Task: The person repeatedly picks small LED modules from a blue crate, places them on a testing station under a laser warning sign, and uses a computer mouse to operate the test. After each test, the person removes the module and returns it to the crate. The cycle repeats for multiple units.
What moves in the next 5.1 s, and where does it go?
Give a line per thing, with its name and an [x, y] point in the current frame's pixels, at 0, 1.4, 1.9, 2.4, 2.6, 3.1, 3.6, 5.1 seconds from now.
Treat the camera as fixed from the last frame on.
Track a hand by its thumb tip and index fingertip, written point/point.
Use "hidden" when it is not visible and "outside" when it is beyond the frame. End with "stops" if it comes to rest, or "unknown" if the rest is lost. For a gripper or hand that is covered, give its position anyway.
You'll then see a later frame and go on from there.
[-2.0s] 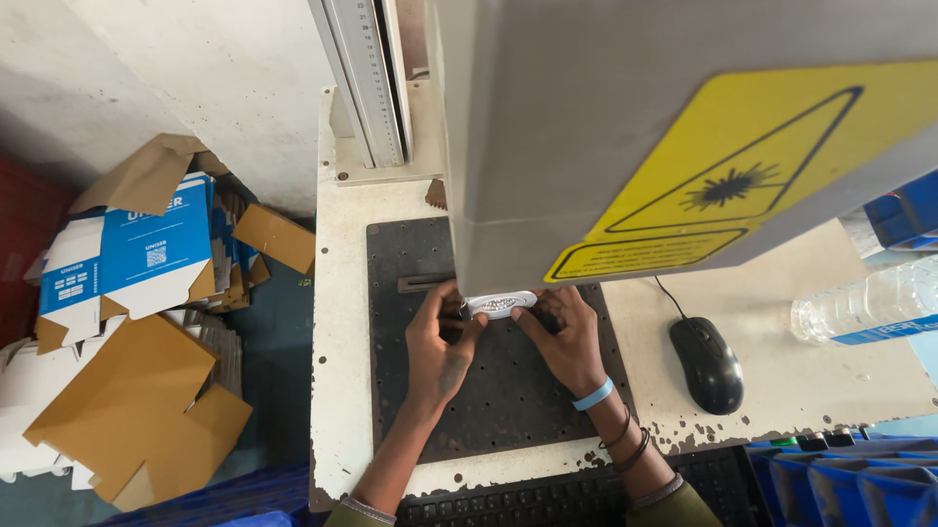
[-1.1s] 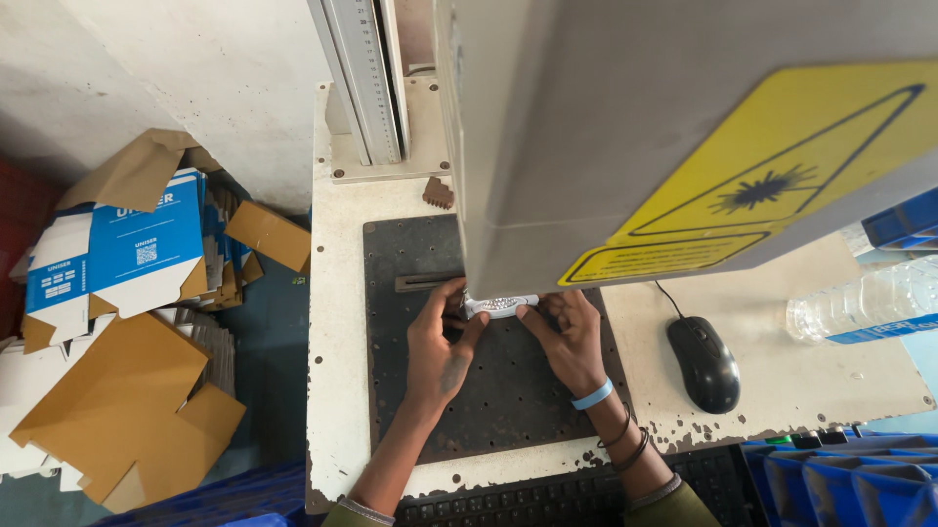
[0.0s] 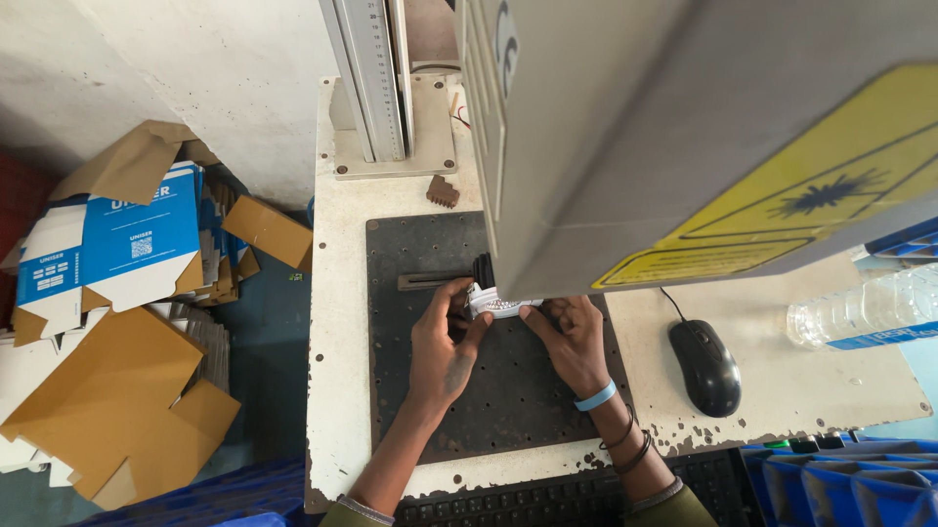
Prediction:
white LED downlight with black heatsink: [498, 300] [497, 282] [497, 282] [497, 282] [497, 282] [497, 282] [497, 282] [554, 301]
left hand: [491, 315]/[476, 282] [352, 385]/[327, 362] [236, 220]/[217, 208] [264, 248]/[243, 234] [305, 268]/[288, 251] [343, 298]/[342, 290] [389, 357]/[379, 343] [393, 357]/[388, 342]
right hand: [526, 313]/[538, 291] [607, 520]/[622, 506] outside outside outside outside [565, 353]/[572, 352] [545, 302]/[560, 244]

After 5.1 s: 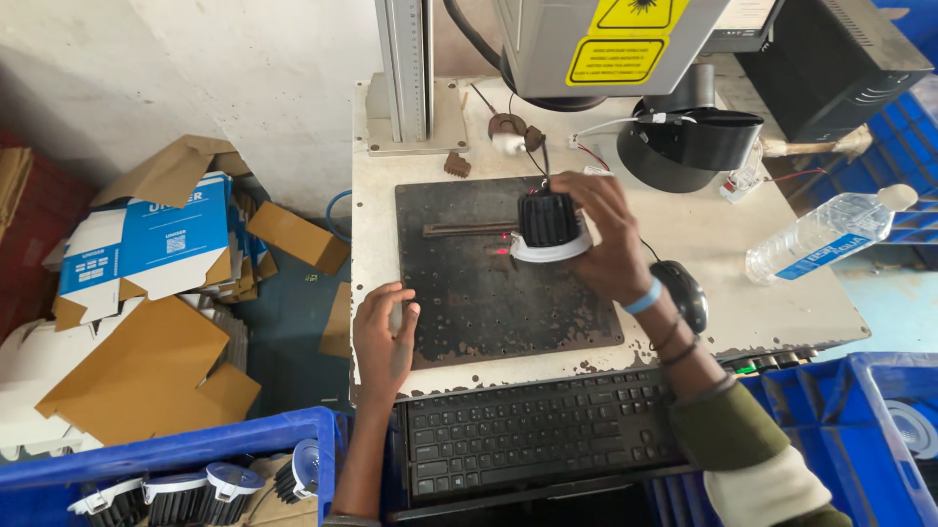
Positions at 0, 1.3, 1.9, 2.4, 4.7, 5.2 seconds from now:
white LED downlight with black heatsink: [550, 227] outside hidden hidden hidden hidden
white LED downlight with black heatsink: hidden hidden hidden hidden [808, 411] outside
slotted metal guide bar: [490, 227] [490, 227] [486, 226] [486, 227] [454, 237] [454, 237]
left hand: [415, 305]/[411, 294] outside [261, 445]/[209, 448] [432, 230]/[422, 215] unknown
right hand: [543, 240]/[554, 186] [584, 291]/[583, 282] [531, 238]/[538, 208] [531, 234]/[533, 219] [773, 400]/[794, 416] outside

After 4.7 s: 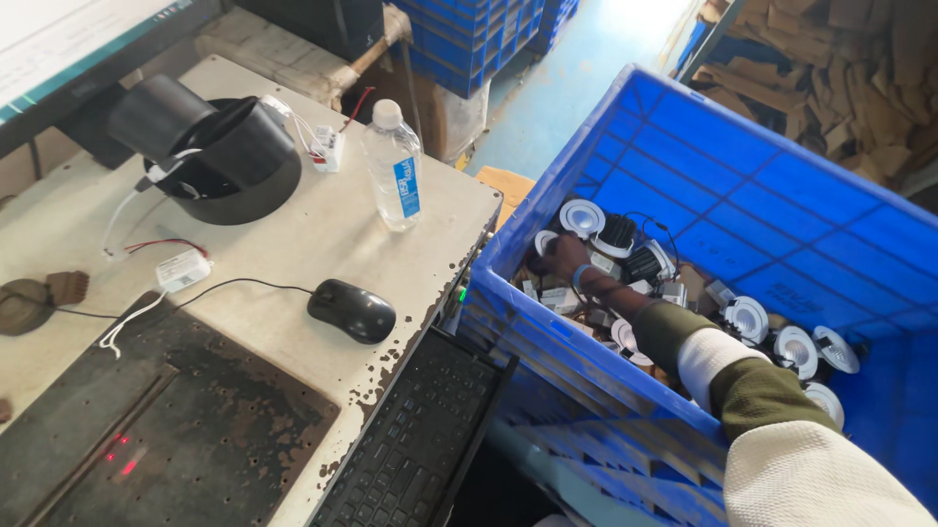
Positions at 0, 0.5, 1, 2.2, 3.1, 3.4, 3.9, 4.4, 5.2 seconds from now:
white LED downlight with black heatsink: [547, 247] [638, 186] outside [118, 421] [131, 419] [133, 425] [145, 422] stops
right hand: [524, 262]/[544, 258] [647, 216]/[664, 126] [640, 93]/outside [175, 421]/[148, 370] [185, 417]/[166, 374] [187, 421]/[167, 376] [190, 420]/[171, 374] [196, 415]/[194, 381] [196, 421]/[184, 375]

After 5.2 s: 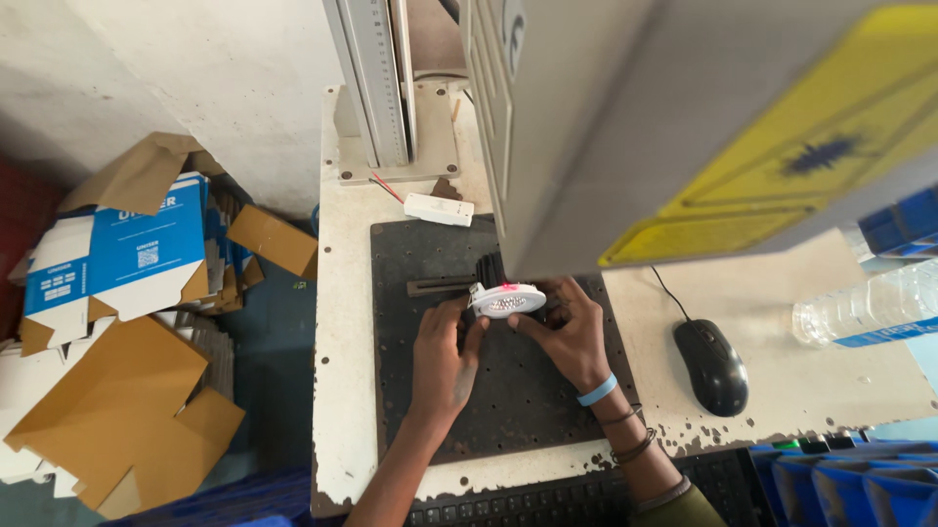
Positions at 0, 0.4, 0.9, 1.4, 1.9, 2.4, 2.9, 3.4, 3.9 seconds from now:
left hand: [483, 322]/[474, 300] [419, 394]/[398, 358] [366, 434]/[336, 406] [367, 432]/[337, 404] [365, 433]/[337, 407] [367, 435]/[337, 408] stops
right hand: [512, 320]/[532, 282] [629, 478]/[643, 458] [598, 513]/[612, 498] [689, 358]/[708, 334] [664, 351]/[679, 318] stops

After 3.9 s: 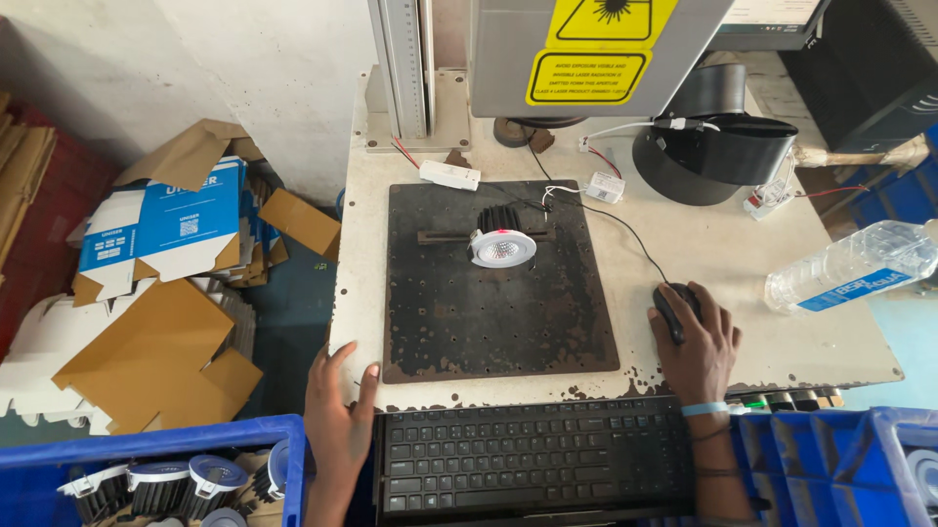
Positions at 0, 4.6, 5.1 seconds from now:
white LED downlight with black heatsink: hidden [933, 476] [824, 373]
right hand: [649, 315]/[664, 287] [893, 495]/outside unknown

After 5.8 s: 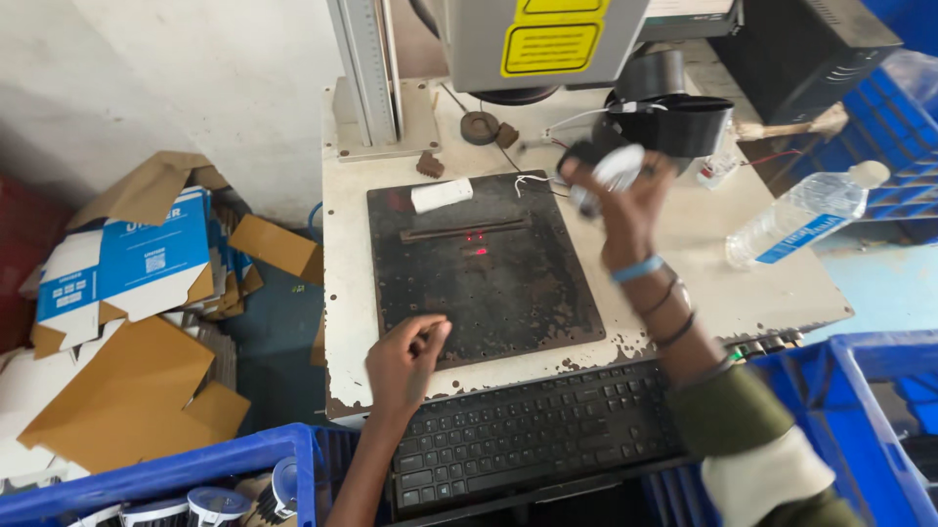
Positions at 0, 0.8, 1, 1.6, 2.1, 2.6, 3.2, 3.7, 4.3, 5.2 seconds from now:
white LED downlight with black heatsink: [604, 171] [481, 240] [479, 246] [494, 240] [486, 243] [486, 244] [485, 244] stops
left hand: [452, 325]/[445, 315] [464, 259]/[457, 239] [466, 257]/[456, 245] [475, 266]/[458, 242] [475, 266]/[455, 261] [470, 264]/[455, 255] [468, 265]/[453, 258] [468, 264]/[453, 241] [470, 266]/[454, 239] [468, 266]/[435, 232]
right hand: [572, 168]/[636, 150] [494, 261]/[502, 236] [493, 262]/[501, 239] [501, 257]/[513, 235] [497, 260]/[507, 233] [497, 263]/[505, 237] [496, 263]/[504, 235] [496, 263]/[504, 234] [497, 262]/[505, 234] [597, 449]/[610, 435]

